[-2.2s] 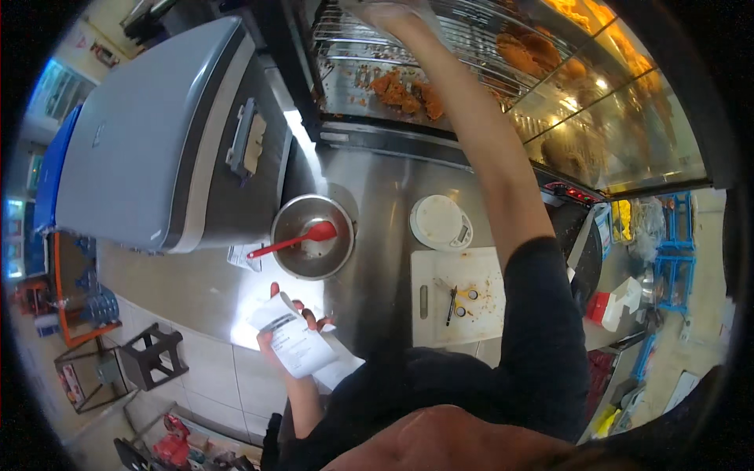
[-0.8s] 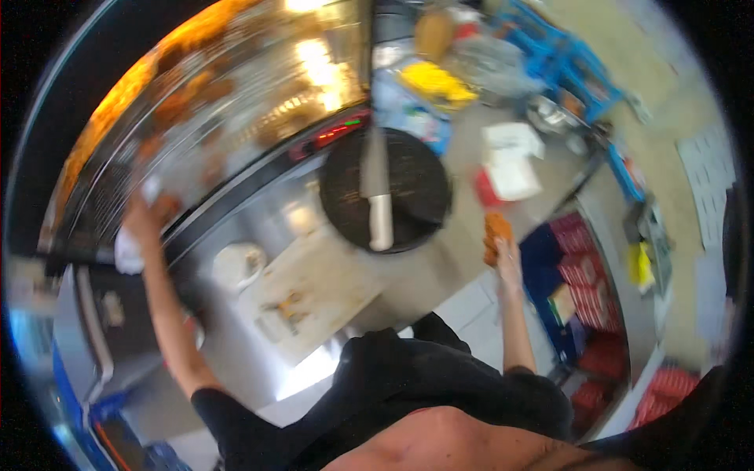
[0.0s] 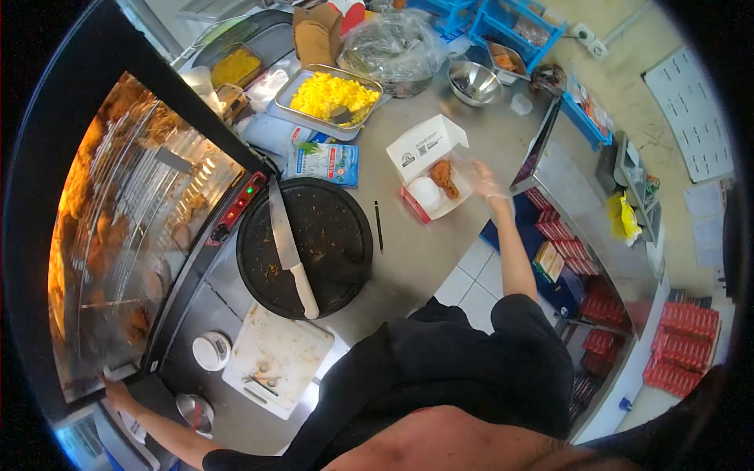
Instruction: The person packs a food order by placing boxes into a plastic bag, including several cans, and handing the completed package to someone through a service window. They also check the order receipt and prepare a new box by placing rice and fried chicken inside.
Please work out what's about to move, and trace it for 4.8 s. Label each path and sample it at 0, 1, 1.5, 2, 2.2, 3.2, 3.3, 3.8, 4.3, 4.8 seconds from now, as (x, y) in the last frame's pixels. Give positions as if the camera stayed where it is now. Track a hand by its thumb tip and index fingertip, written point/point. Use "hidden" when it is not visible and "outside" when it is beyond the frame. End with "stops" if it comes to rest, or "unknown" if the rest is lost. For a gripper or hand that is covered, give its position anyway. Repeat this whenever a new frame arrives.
white paper order receipt: (132, 422) (405, 190) (424, 171) (426, 184) (425, 193) (408, 186) (414, 178) (427, 150) (433, 125) (437, 143)
food warmer sliding glass door: (104, 283) (103, 306) stops
left hand: (113, 382)/(95, 371) (371, 192)/(364, 160) (390, 179)/(375, 141) (396, 192)/(377, 155) (394, 201)/(376, 161) (375, 186)/(384, 151) (384, 172)/(383, 139) (405, 134)/(392, 119) (414, 103)/(396, 99) (419, 126)/(392, 117)
right hand: (471, 169)/(471, 158) (401, 53)/(404, 50) (409, 24)/(411, 24) (454, 145)/(444, 148) (437, 171)/(431, 171) (431, 193)/(429, 191) (431, 177)/(429, 178) (518, 79)/(519, 75) (510, 64)/(512, 64) (516, 57)/(515, 55)

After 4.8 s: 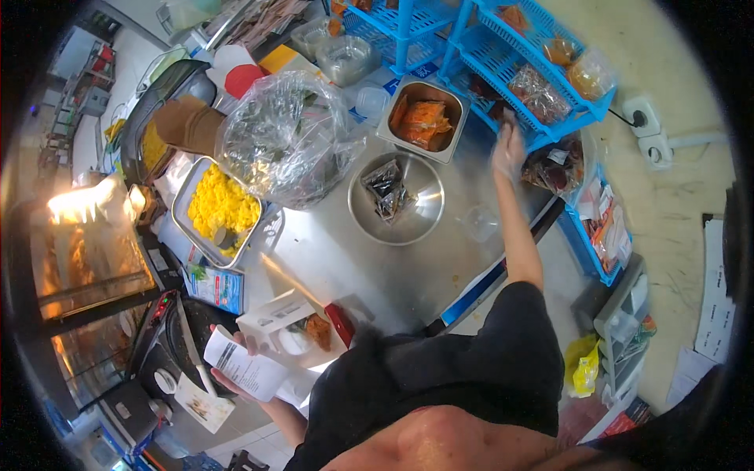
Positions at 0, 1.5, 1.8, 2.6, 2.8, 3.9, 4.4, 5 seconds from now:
white paper order receipt: (247, 366) (287, 420) (252, 413) (229, 370) (247, 394) hidden (410, 348) (528, 405)
red and white takeout box: (297, 330) (297, 330) (297, 330) (301, 305) (300, 318) (314, 338) (498, 410) outside
fried chicken piece: (318, 331) (318, 331) (318, 331) (318, 331) (321, 334) (333, 347) (485, 426) outside
green leafy garnish: hidden hidden (299, 308) (299, 308) hidden hidden (495, 409) outside
small red sauce packet: (508, 118) hidden (335, 319) (335, 319) (337, 325) (343, 356) (480, 435) outside
left hand: (213, 371)/(212, 326) (306, 417)/(264, 411) (254, 402)/(230, 404) (229, 368)/(208, 357) (241, 401)/(242, 379) (280, 355)/(284, 340) (406, 359)/(412, 349) (524, 409)/(520, 405)
right hand: (508, 127)/(509, 121) (281, 390)/(304, 363) (256, 426)/(243, 410) (336, 319)/(344, 301) (299, 347)/(290, 335) (350, 361)/(355, 339) (467, 445)/(487, 431) outside

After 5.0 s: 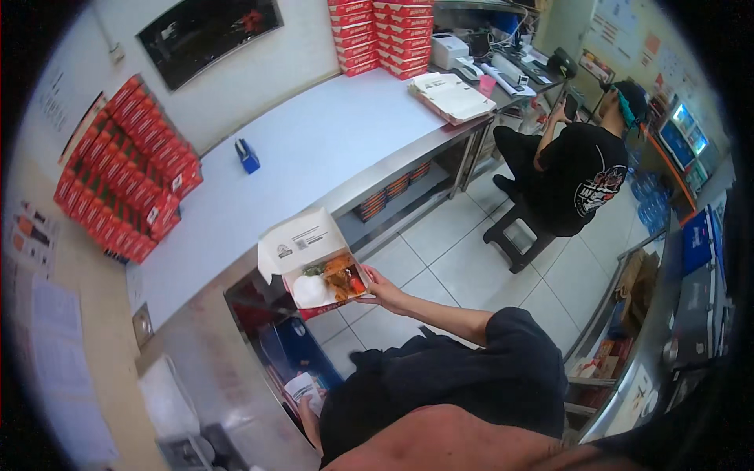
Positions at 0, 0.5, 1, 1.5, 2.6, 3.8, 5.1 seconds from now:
white paper order receipt: (304, 391) (260, 271) (264, 246) (345, 367) (547, 385) (297, 306) (250, 229)
red and white takeout box: (316, 266) (296, 173) (287, 165) stops
fried chicken piece: (339, 278) (311, 179) (298, 171) stops
green leafy garnish: (315, 270) (297, 176) hidden hidden hidden (280, 171) (280, 171)
small red sauce packet: (355, 283) (319, 183) hidden hidden hidden (308, 169) (308, 169)
black pen: hidden hidden hidden hidden (621, 378) (396, 275) (260, 220)
left hand: (310, 394)/(311, 384) (267, 280)/(259, 262) (271, 264)/(251, 260) (352, 375)/(354, 371) (544, 382)/(547, 377) (306, 318)/(275, 294) (263, 236)/(237, 227)
right hand: (359, 281)/(356, 266) (324, 174)/(317, 179) (254, 245)/(244, 250) (342, 379)/(344, 382) (622, 387)/(623, 386) (386, 265)/(395, 262) (268, 224)/(259, 219)

